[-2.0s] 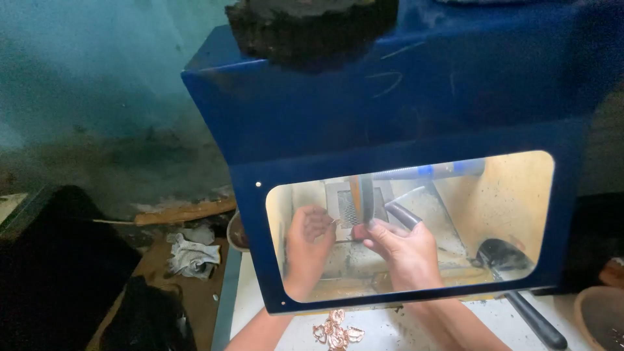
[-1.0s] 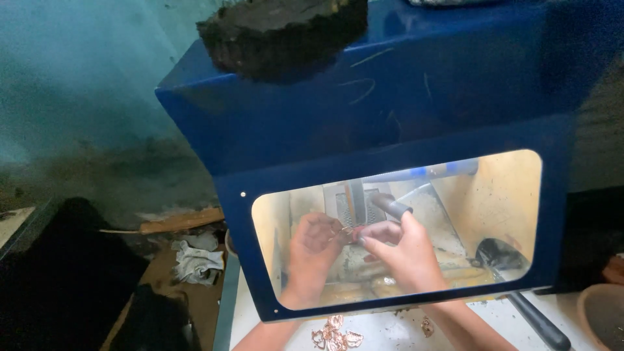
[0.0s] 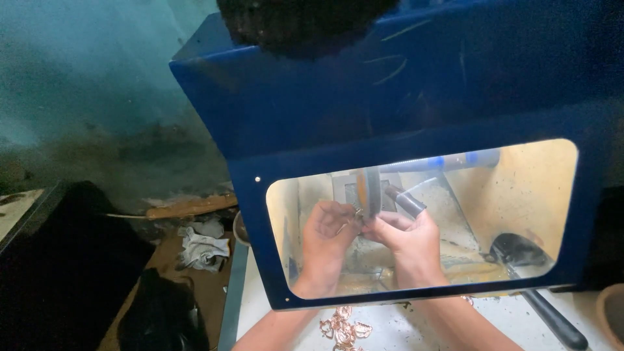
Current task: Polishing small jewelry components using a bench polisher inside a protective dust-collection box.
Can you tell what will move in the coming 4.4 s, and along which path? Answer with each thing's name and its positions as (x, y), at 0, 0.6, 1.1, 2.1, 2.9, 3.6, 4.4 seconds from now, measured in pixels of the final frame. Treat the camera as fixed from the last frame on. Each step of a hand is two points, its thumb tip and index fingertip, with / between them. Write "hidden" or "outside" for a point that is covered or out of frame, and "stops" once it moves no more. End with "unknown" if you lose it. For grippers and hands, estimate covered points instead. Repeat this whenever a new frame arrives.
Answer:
copper leaf-shaped jewelry piece: (359, 215) (356, 219) (365, 219) (355, 214) (372, 217) (367, 216) (353, 209)
left hand: (362, 220)/(346, 213) (355, 224)/(339, 214) (362, 227)/(340, 207) (357, 217)/(339, 193) (365, 215)/(347, 194) (359, 218)/(342, 196) (353, 214)/(334, 194)
right hand: (364, 215)/(389, 191) (359, 221)/(391, 191) (369, 226)/(400, 190) (360, 217)/(388, 190) (374, 217)/(401, 188) (368, 215)/(399, 187) (359, 212)/(387, 187)

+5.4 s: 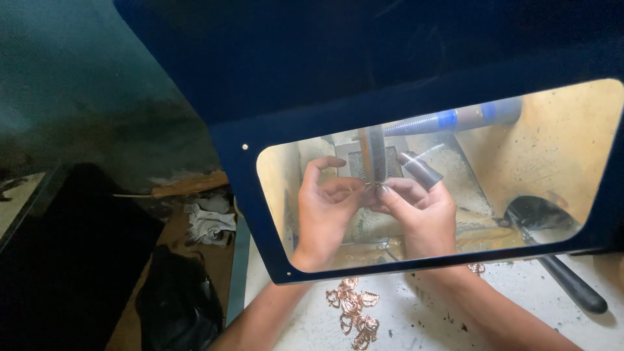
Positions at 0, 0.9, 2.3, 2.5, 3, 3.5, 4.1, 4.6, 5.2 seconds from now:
copper leaf-shaped jewelry piece: (375, 185) (375, 186) (383, 185) (381, 186) (378, 186) (373, 187) (347, 188) stops
left hand: (373, 189)/(345, 161) (374, 191)/(342, 166) (376, 189)/(351, 167) (373, 188)/(354, 167) (369, 189)/(355, 172) (366, 188)/(351, 171) (341, 185)/(325, 173) (329, 198)/(322, 179) (338, 184)/(322, 174)
right hand: (379, 190)/(399, 158) (378, 186)/(407, 159) (378, 187)/(410, 173) (378, 193)/(413, 159) (376, 193)/(407, 164) (375, 188)/(407, 149) (375, 265)/(379, 234) (384, 249)/(367, 214) (366, 181)/(378, 165)

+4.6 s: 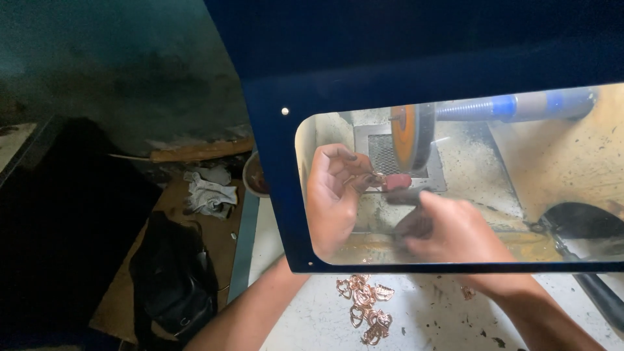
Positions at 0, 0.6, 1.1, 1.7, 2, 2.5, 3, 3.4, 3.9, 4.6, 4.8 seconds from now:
red polishing compound block: (397, 182) (395, 180) (398, 179) (403, 181) (406, 180) (417, 177) stops
copper leaf-shaped jewelry piece: (377, 178) (380, 176) (378, 174) (377, 173) (377, 174) (384, 174) (413, 175) (416, 183) (398, 173) (405, 179) (409, 184)
left hand: (356, 184)/(353, 162) (368, 169)/(353, 156) (367, 170)/(353, 154) (371, 169)/(354, 155) (370, 168)/(353, 155) (372, 174)/(355, 158) (401, 179)/(376, 157) (403, 178)/(378, 157) (400, 175)/(371, 154) (400, 188)/(365, 166) (407, 194)/(371, 160)
right hand: (407, 245)/(391, 205) (401, 169)/(412, 152) (405, 168)/(416, 152) (414, 172)/(428, 156) (419, 170)/(436, 153) (384, 253)/(393, 196) (412, 183)/(443, 145) (420, 175)/(460, 140) (410, 174)/(450, 147) (410, 188)/(452, 156) (416, 192)/(461, 148)

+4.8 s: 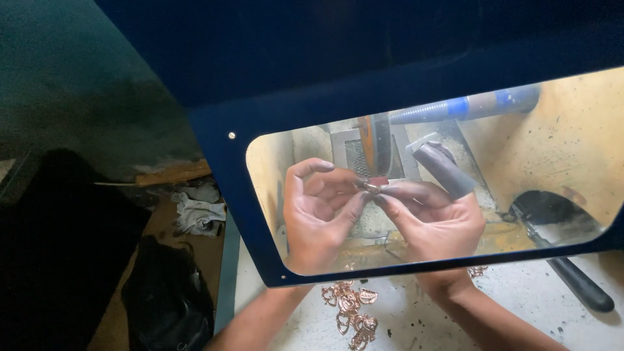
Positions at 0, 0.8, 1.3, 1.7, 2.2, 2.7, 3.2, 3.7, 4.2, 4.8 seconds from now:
copper leaf-shaped jewelry piece: (371, 189) (376, 184) (365, 173) (370, 178) (377, 190) (378, 182) (382, 180) (379, 184) (365, 175) (367, 195)
left hand: (369, 199)/(332, 170) (377, 181)/(341, 168) (364, 179)/(332, 169) (368, 191)/(330, 168) (370, 196)/(369, 188) (374, 180)/(376, 181) (378, 181)/(385, 176) (375, 182)/(377, 180) (367, 180)/(370, 176) (361, 204)/(363, 198)
right hand: (379, 196)/(419, 150) (382, 179)/(412, 147) (373, 178)/(406, 149) (370, 186)/(415, 151) (381, 193)/(392, 182) (381, 177)/(410, 147) (382, 178)/(412, 148) (379, 181)/(406, 152) (363, 178)/(393, 148) (369, 198)/(392, 160)

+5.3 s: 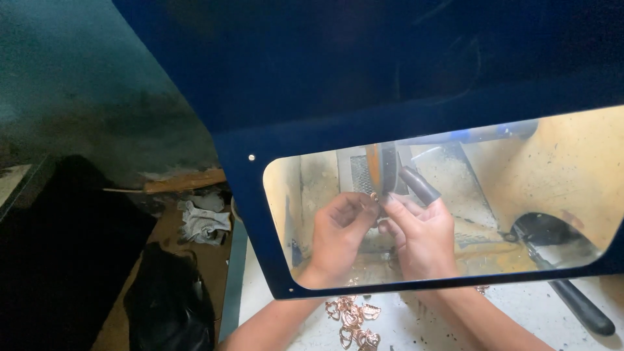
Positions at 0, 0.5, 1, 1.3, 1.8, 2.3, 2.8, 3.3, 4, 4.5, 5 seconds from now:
copper leaf-shaped jewelry piece: (375, 197) (371, 202) (380, 211) (390, 203) (419, 190) (427, 187) (424, 185) (416, 203) outside outside outside
left hand: (377, 207)/(377, 207) (372, 211)/(367, 200) (374, 221)/(380, 203) (361, 209)/(365, 199) (348, 204)/(357, 199) (392, 211)/(392, 218) (398, 205)/(392, 213) (395, 256)/(386, 251) outside outside outside
right hand: (384, 197)/(403, 169) (370, 203)/(394, 173) (383, 210)/(399, 171) (394, 201)/(408, 170) (424, 191)/(427, 163) (430, 186)/(434, 155) (430, 185)/(435, 157) (422, 205)/(429, 172) outside/(503, 320) outside outside

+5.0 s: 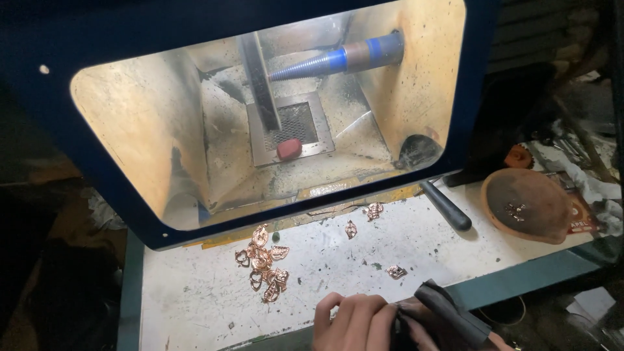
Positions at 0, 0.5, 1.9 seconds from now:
left hand: (400, 319)/(400, 311) (421, 311)/(420, 309) (403, 281)/(401, 271)
right hand: (375, 290)/(382, 271) (405, 297)/(422, 277) (466, 293)/(495, 262)

